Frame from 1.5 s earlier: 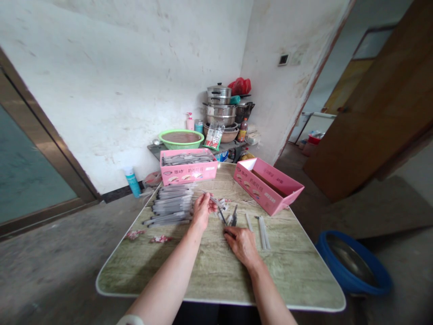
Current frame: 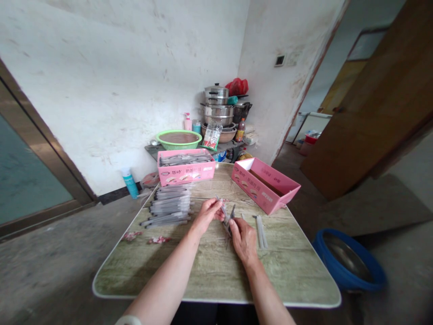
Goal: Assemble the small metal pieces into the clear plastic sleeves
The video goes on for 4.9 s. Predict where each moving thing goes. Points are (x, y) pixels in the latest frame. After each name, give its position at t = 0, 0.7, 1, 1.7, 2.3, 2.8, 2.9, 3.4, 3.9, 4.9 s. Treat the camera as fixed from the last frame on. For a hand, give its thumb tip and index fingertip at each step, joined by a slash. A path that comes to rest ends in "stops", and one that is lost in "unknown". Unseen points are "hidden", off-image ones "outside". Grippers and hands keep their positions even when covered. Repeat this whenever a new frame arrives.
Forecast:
clear plastic pen sleeve: (225, 213) (234, 207) (234, 206) (222, 213) (221, 211) (221, 213) (222, 213) (221, 211) (202, 194) hidden
left hand: (223, 202)/(225, 206) (222, 218)/(219, 216) (224, 215)/(221, 214) (209, 195)/(207, 194) (214, 197)/(211, 200) (215, 197)/(212, 200) (216, 197)/(213, 200) (215, 196)/(213, 196) (196, 187)/(193, 188) unknown

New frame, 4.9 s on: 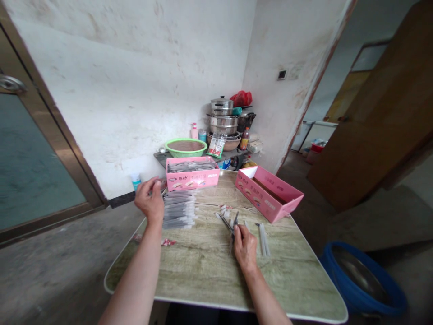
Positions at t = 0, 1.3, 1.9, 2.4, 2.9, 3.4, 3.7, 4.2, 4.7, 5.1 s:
clear plastic pen sleeve: (246, 227) (246, 227) (246, 227) (246, 227) (246, 227) (246, 227) (246, 224) (246, 219) (209, 202) (209, 202)
thin metal-tipped pen refill: (226, 223) (226, 223) (226, 223) (226, 223) (229, 218) (258, 208) (260, 208) (256, 208) (227, 217) (228, 217)
right hand: (237, 227)/(233, 231) (237, 232)/(237, 235) (236, 233)/(236, 238) (236, 233)/(236, 236) (238, 230)/(238, 234) (263, 225)/(261, 226) (264, 225)/(261, 226) (260, 225)/(258, 226) (239, 228)/(237, 235) (241, 229)/(242, 237)

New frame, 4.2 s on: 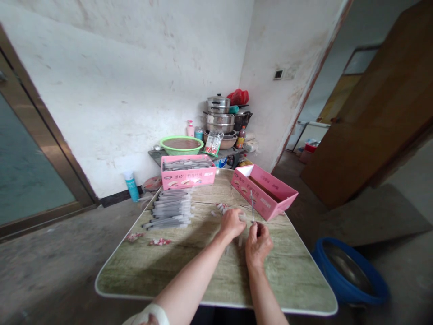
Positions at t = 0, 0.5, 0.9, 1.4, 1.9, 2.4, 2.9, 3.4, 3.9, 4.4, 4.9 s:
clear plastic pen sleeve: (242, 218) (206, 200) (206, 200) (208, 201) (218, 207) (223, 209) (220, 210) (220, 209) (225, 215) stops
thin metal-tipped pen refill: (252, 206) (224, 215) (226, 216) (225, 216) (227, 219) hidden hidden hidden hidden hidden hidden
assembled clear pen with black tip: hidden (164, 226) (168, 225) (198, 236) (198, 236) hidden hidden hidden hidden hidden hidden
left hand: (245, 220)/(244, 216) (201, 194)/(200, 194) (200, 193)/(200, 192) (204, 193)/(204, 194) (216, 200)/(216, 201) (221, 205)/(222, 205) (217, 207)/(218, 206) (218, 206)/(218, 205) (220, 207)/(222, 206) stops
right hand: (256, 222)/(254, 224) (235, 226)/(234, 233) (237, 227)/(238, 235) (237, 227)/(237, 235) (235, 225)/(233, 230) (245, 222)/(241, 216) (238, 228)/(235, 230) (241, 224)/(239, 223) (236, 224)/(234, 223) (235, 225)/(234, 224) (235, 224)/(234, 227)

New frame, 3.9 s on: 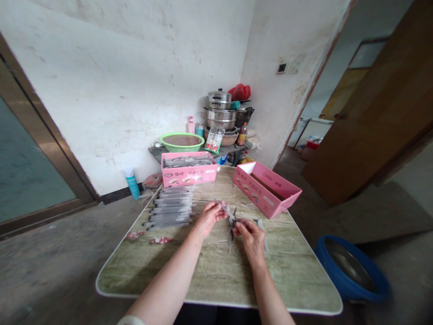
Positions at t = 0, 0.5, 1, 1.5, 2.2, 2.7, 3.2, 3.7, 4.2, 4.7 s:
clear plastic pen sleeve: (228, 214) (229, 215) (229, 215) (229, 214) (229, 213) (229, 213) (229, 213) (229, 213) (229, 213) (241, 207)
left hand: (223, 205)/(224, 205) (224, 206)/(226, 205) (225, 206)/(227, 205) (225, 207)/(227, 205) (224, 206)/(227, 205) (225, 206)/(227, 205) (225, 206)/(227, 205) (224, 206)/(227, 205) (225, 207)/(228, 205) (216, 202)/(216, 200)
right hand: (239, 223)/(237, 222) (238, 223)/(236, 223) (238, 223)/(237, 226) (238, 224)/(237, 224) (240, 221)/(236, 226) (239, 221)/(237, 227) (240, 221)/(236, 231) (240, 221)/(236, 230) (240, 221)/(237, 235) (250, 220)/(247, 232)

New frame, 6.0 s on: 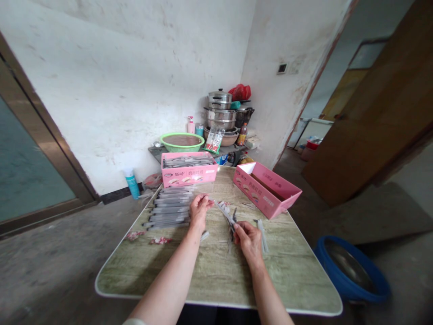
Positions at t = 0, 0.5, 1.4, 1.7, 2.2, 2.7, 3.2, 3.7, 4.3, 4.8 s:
clear plastic pen sleeve: (226, 215) (226, 215) (224, 213) (225, 213) (223, 210) (204, 203) hidden hidden hidden hidden
left hand: (209, 196)/(208, 196) (214, 198)/(213, 198) (216, 199)/(216, 197) (217, 199)/(218, 198) (219, 200)/(219, 195) (201, 190)/(200, 184) (182, 194)/(189, 189) (206, 236)/(211, 231) (213, 218)/(219, 216) (221, 210)/(223, 211)

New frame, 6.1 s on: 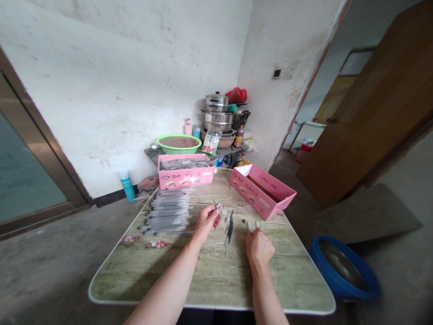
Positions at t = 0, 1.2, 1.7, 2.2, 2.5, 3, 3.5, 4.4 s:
clear plastic pen sleeve: (250, 227) (255, 224) (231, 226) (213, 214) (211, 209) stops
thin metal-tipped pen refill: (217, 209) (227, 230) (223, 229) hidden hidden hidden hidden hidden
left hand: (221, 210)/(220, 212) (233, 230)/(235, 237) (221, 208)/(228, 222) (217, 207)/(219, 206) (212, 204)/(213, 202) stops
right hand: (251, 232)/(253, 236) (259, 221)/(259, 226) (235, 222)/(233, 229) (242, 221)/(238, 228) (236, 223)/(233, 224) (232, 220)/(230, 220) (241, 220)/(240, 219) unknown

